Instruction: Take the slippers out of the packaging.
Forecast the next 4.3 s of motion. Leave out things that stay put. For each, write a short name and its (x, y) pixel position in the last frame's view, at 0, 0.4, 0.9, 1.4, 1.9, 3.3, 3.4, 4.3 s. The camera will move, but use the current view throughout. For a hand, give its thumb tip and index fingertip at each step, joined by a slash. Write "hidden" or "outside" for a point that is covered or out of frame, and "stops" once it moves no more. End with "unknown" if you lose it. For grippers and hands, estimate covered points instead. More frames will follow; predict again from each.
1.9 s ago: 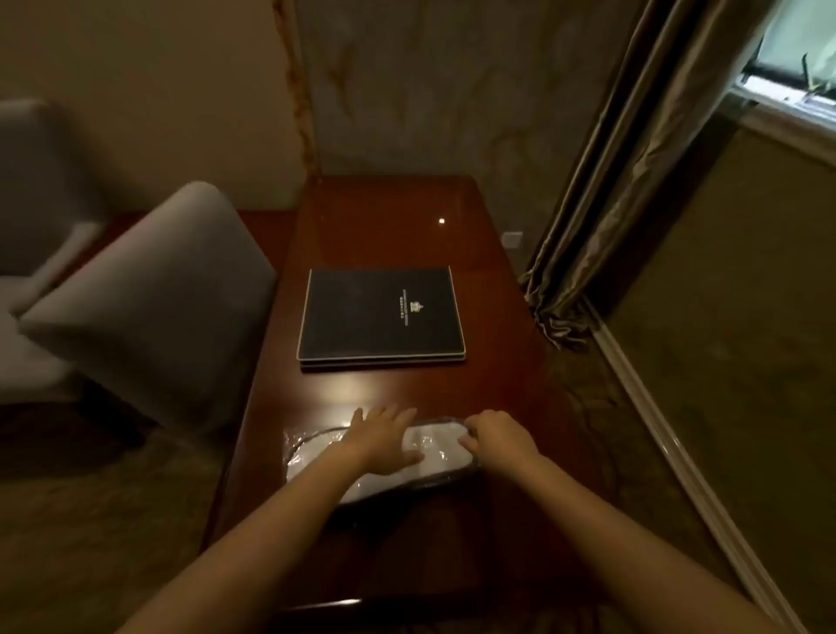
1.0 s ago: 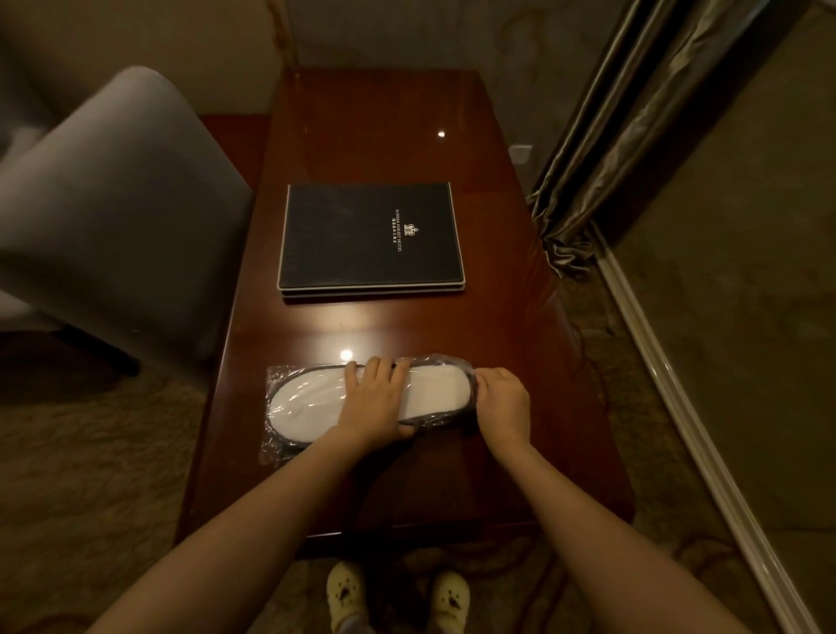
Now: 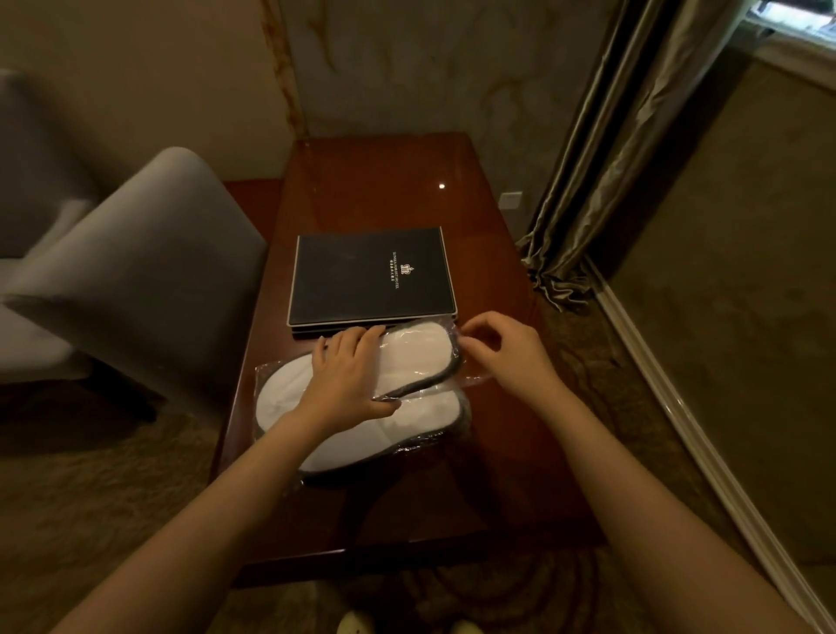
white slipper with dark trim: (359, 375) (360, 366) (406, 365) (417, 295) (437, 248) (418, 301) stops
stacked pair of white slippers: (379, 431) (379, 431) (379, 431) (379, 431) (379, 431) (374, 410) (373, 414) (381, 386)
clear plastic slipper wrapper: (364, 375) (358, 367) (363, 367) (351, 317) (337, 337) (351, 335) stops
clear plastic slipper wrapper: (383, 437) (383, 437) (383, 437) (383, 437) (383, 437) (374, 413) (374, 415) (388, 386)
left hand: (401, 402)/(380, 326) (404, 396)/(383, 314) (406, 409)/(397, 315) (386, 356)/(353, 266) (369, 340)/(337, 286) (431, 438)/(421, 369) (432, 438)/(422, 369) (433, 407)/(413, 325)
right hand: (459, 336)/(461, 327) (427, 322)/(435, 327) (432, 343)/(431, 332) (424, 260)/(422, 250) (466, 234)/(464, 224) (457, 356)/(459, 351) (446, 394)/(451, 381) (479, 347)/(481, 345)

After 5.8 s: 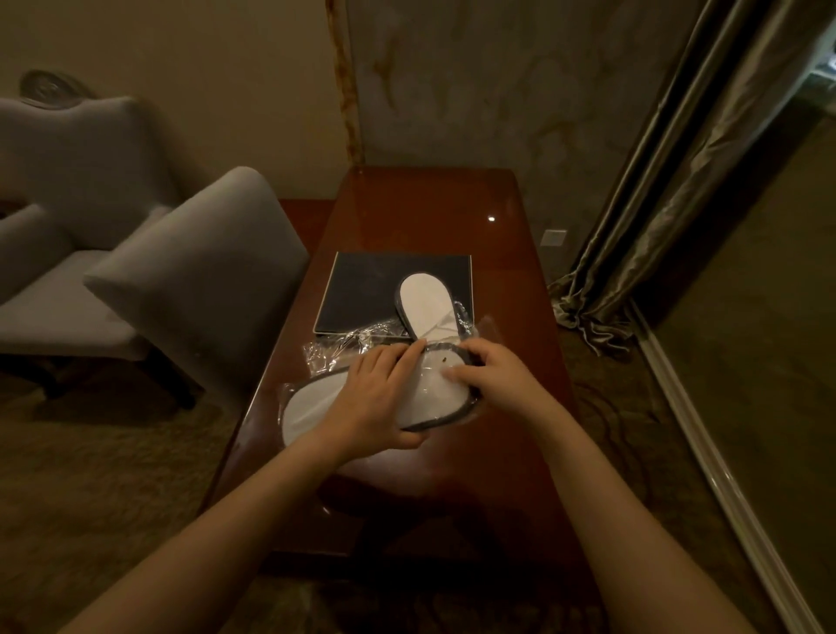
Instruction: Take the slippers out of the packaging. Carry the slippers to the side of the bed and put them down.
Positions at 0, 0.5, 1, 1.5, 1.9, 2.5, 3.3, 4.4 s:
white slipper with dark trim: (431, 318) (431, 318) (431, 318) (431, 318) (438, 322) (445, 317) (104, 304) outside
stacked pair of white slippers: (381, 397) (433, 410) (472, 394) (500, 325) (498, 313) (497, 321) (212, 260) outside
clear plastic slipper wrapper: (384, 397) (367, 413) (372, 391) (363, 435) (369, 443) (369, 443) (369, 443) hidden
left hand: (426, 434)/(418, 339) (423, 458)/(435, 357) (418, 441)/(416, 347) (416, 425)/(408, 403) (434, 349)/(416, 341) (436, 331)/(430, 328) (115, 325)/(121, 315) outside
right hand: (443, 370)/(442, 360) (459, 397)/(467, 386) (485, 376)/(488, 369) (519, 329)/(531, 327) (515, 323)/(524, 329) (514, 330)/(523, 335) (228, 267)/(240, 265) outside

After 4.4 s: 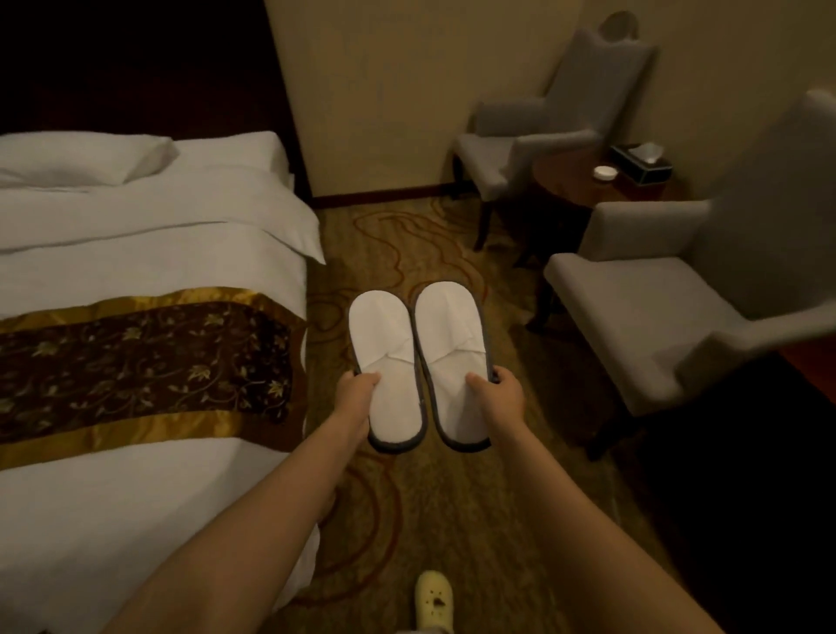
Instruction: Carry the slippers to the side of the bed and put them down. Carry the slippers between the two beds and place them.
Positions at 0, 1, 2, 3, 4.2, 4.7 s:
white slipper with dark trim: (387, 369) (325, 244) (354, 355) (348, 418) (273, 262) (147, 259)
stacked pair of white slippers: (455, 363) (359, 249) (357, 349) (327, 411) (320, 357) (320, 357)
left hand: (378, 377)/(370, 372) (324, 276)/(319, 282) (360, 380)/(355, 386) (351, 438)/(345, 446) (262, 301)/(245, 302) (126, 292)/(91, 296)
right hand: (472, 371)/(483, 367) (369, 250)/(373, 253) (365, 342)/(364, 342) (338, 405)/(335, 405) (257, 291)/(243, 299) (111, 282)/(93, 292)

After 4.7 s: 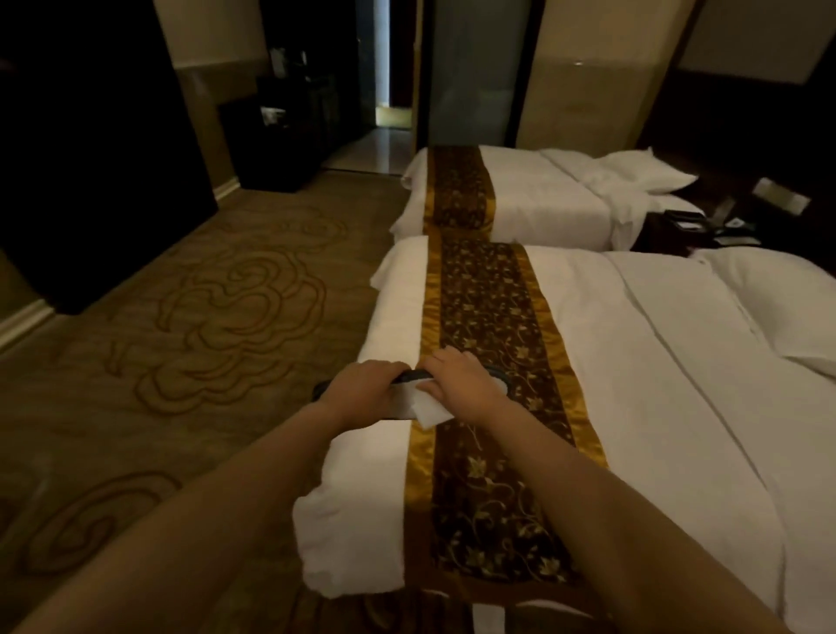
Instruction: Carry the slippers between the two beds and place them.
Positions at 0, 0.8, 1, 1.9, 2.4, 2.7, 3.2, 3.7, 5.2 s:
white slipper with dark trim: (411, 399) (304, 250) (289, 228) (321, 178) (356, 158) (383, 154) (428, 154) (465, 166) (528, 299)
left hand: (406, 390)/(410, 367) (289, 237)/(293, 233) (273, 211)/(283, 206) (313, 164)/(317, 165) (350, 146)/(355, 149) (379, 143)/(383, 146) (424, 144)/(426, 147) (467, 157)/(471, 161) (518, 287)/(520, 291)
right hand: (418, 377)/(418, 367) (302, 230)/(307, 229) (287, 209)/(291, 208) (322, 165)/(324, 167) (356, 146)/(359, 148) (384, 142)/(387, 144) (430, 144)/(433, 146) (471, 157)/(475, 160) (524, 296)/(529, 303)

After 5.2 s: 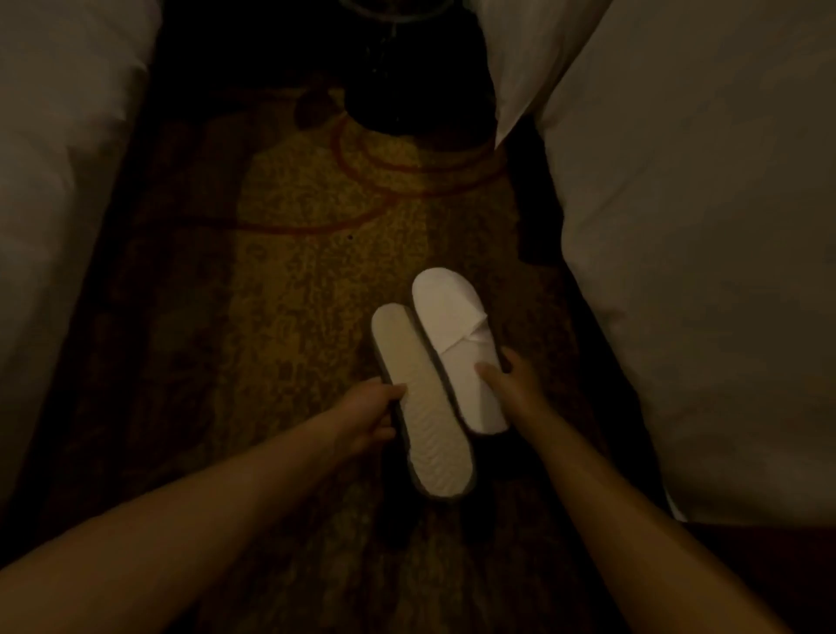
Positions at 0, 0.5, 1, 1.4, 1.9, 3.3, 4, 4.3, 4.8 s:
white slipper with dark trim: (461, 348) (462, 329) stops
white slipper with dark trim: (423, 401) (411, 409) (433, 451) (435, 458) (472, 482) (472, 482) (469, 491) (467, 492) (456, 499)
left hand: (405, 386)/(409, 379) (403, 405)/(399, 392) (375, 374)/(350, 337) (377, 484)/(390, 395) (433, 454)/(429, 382) (435, 378)/(420, 328) (428, 530)/(424, 443) (422, 528)/(420, 444) (449, 427)/(399, 389)
right hand: (476, 362)/(486, 347) (427, 383)/(438, 342) (476, 455)/(463, 427) (481, 516)/(488, 422) (524, 417)/(543, 406) (551, 359)/(554, 337) (553, 414)/(575, 415) (558, 417)/(577, 412) (554, 443)/(583, 407)

